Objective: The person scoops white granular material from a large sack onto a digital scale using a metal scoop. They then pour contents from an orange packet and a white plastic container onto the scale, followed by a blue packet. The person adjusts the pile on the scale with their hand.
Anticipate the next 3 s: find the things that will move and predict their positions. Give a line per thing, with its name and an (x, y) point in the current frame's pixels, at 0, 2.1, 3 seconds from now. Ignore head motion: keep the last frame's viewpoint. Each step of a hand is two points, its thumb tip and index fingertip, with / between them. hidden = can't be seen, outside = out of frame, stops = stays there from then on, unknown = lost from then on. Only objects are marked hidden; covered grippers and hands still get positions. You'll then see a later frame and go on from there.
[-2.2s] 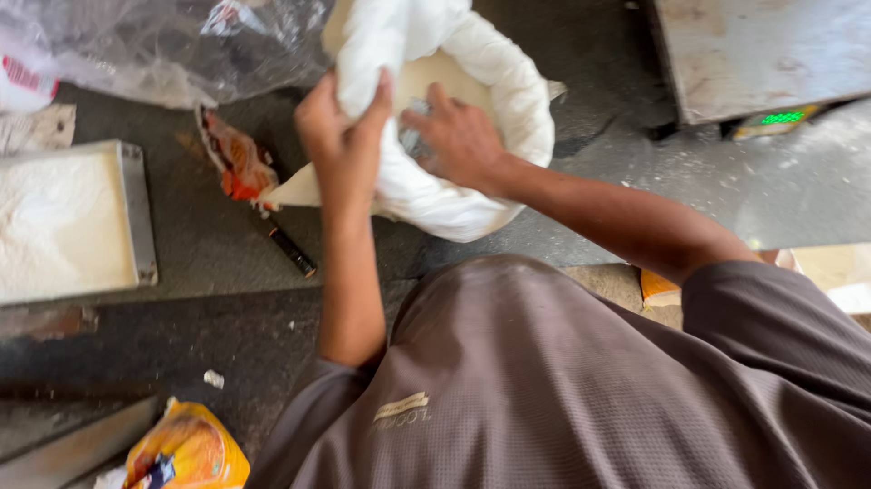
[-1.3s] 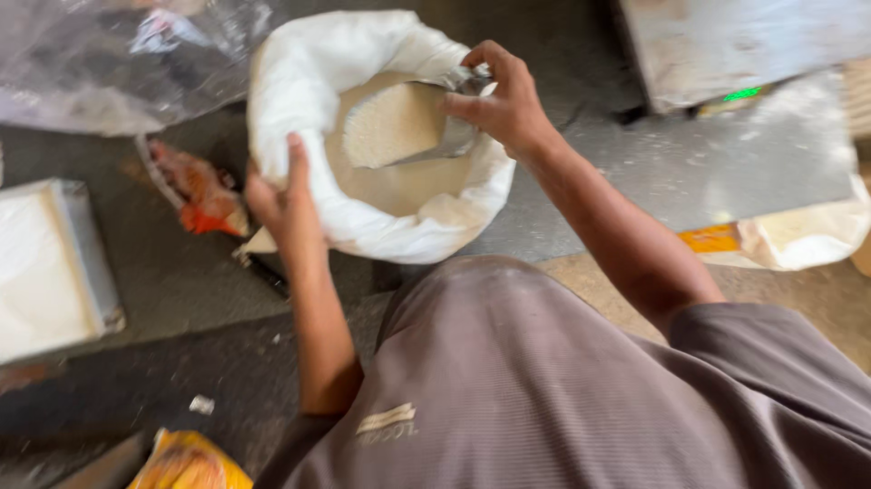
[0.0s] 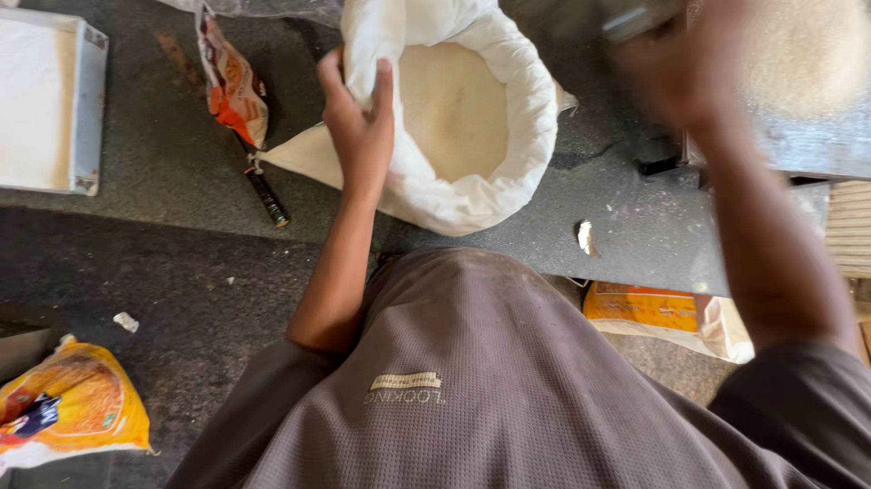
metal scoop: (640, 22) outside (464, 143)
large white sack with rolled rim: (446, 115) (467, 124) (482, 105)
left hand: (390, 63)/(354, 42) (428, 83)/(395, 57) (470, 53)/outside
right hand: (582, 74)/(596, 31) (657, 49)/(681, 20) (478, 166)/(494, 134)

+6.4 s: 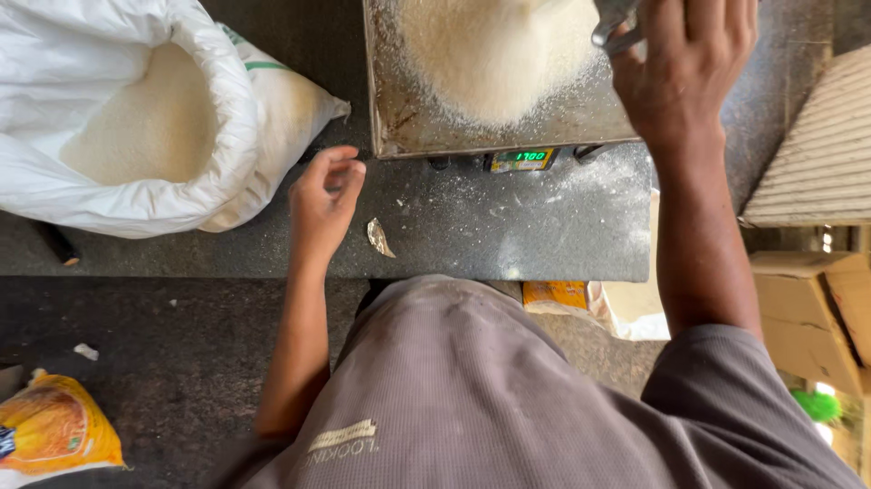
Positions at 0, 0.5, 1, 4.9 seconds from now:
metal scoop: (599, 19) (308, 76) (29, 130) (91, 188)
left hand: (363, 164)/(356, 152) (284, 124)/(282, 113) (36, 180)/(52, 172) (78, 48)/(90, 47)

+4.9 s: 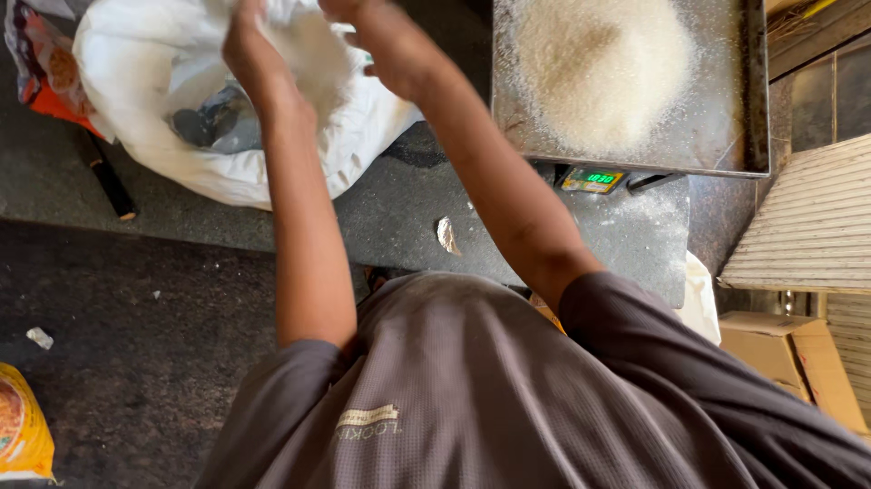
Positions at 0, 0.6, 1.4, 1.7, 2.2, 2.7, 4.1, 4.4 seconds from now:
left hand: (266, 3)/(255, 5) (356, 111)/(334, 95) (419, 170)/(408, 152) (424, 170)/(413, 149) (403, 182)/(393, 163) (379, 174)/(373, 155) (427, 182)/(420, 159) (431, 183)/(426, 161)

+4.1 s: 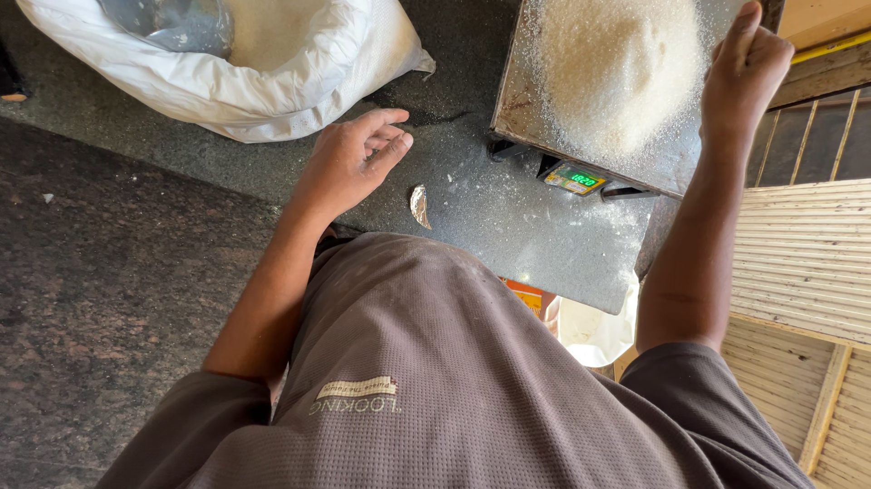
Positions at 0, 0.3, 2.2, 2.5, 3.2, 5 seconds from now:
left hand: (410, 141)/(405, 113) (414, 143)/(410, 117) (375, 138)/(367, 113) (379, 138)/(371, 117) (433, 159)/(428, 134) (701, 4)/(664, 27)
right hand: (756, 15)/(724, 73) (679, 35)/(675, 57) outside unknown

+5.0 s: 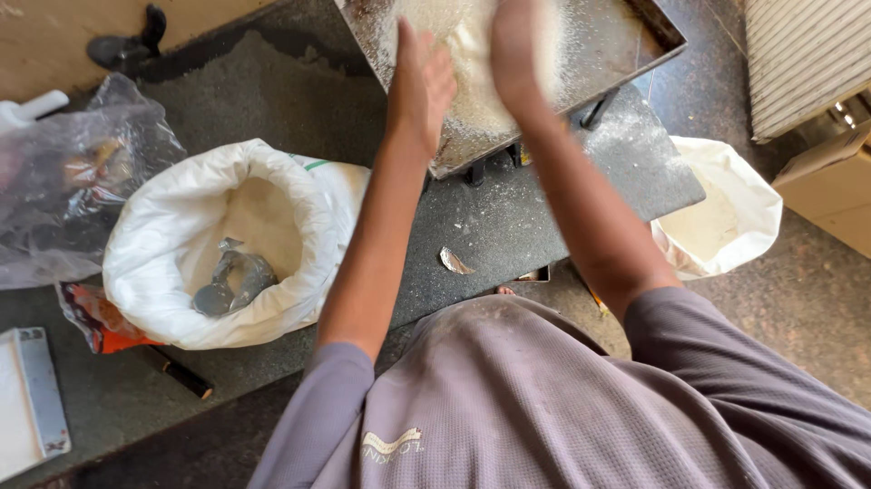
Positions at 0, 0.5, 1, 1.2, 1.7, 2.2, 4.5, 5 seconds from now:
left hand: (400, 24)/(424, 31) (367, 15)/(406, 20) (231, 313)/(229, 308) (193, 338)/(199, 328) (210, 374)/(217, 363) (288, 351)/(277, 346) (310, 346)/(290, 347) (311, 344)/(289, 344)
right hand: outside (465, 68)/(466, 21) (365, 235)/(369, 238) (317, 281)/(329, 278) (314, 289)/(324, 283) (252, 272)/(248, 270) (546, 65)/(546, 66) unknown

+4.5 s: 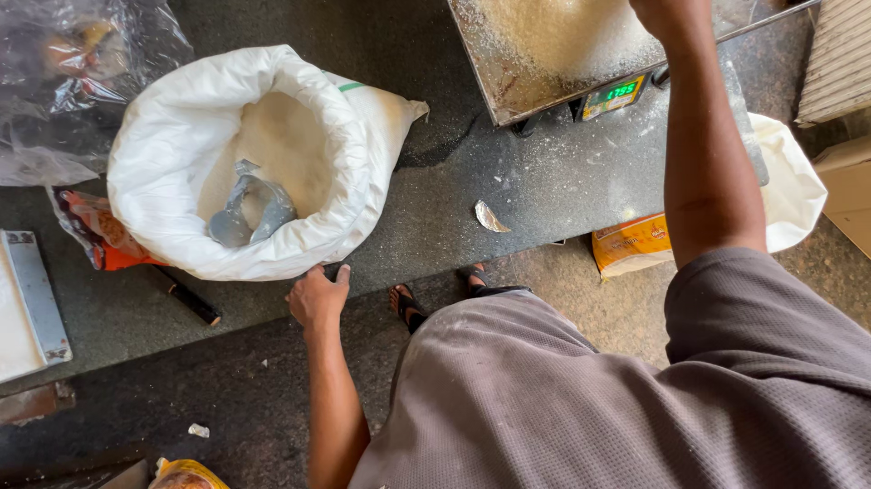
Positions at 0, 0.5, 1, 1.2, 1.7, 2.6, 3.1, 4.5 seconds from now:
orange packet: (98, 231) (98, 231) (98, 231) (98, 231) (98, 231) outside (486, 105) outside
left hand: (345, 271)/(322, 270) (347, 269)/(322, 267) (345, 270)/(327, 271) (340, 269)/(317, 265) (211, 301)/(213, 296) (26, 249)/(55, 251) (475, 173)/(408, 148) outside

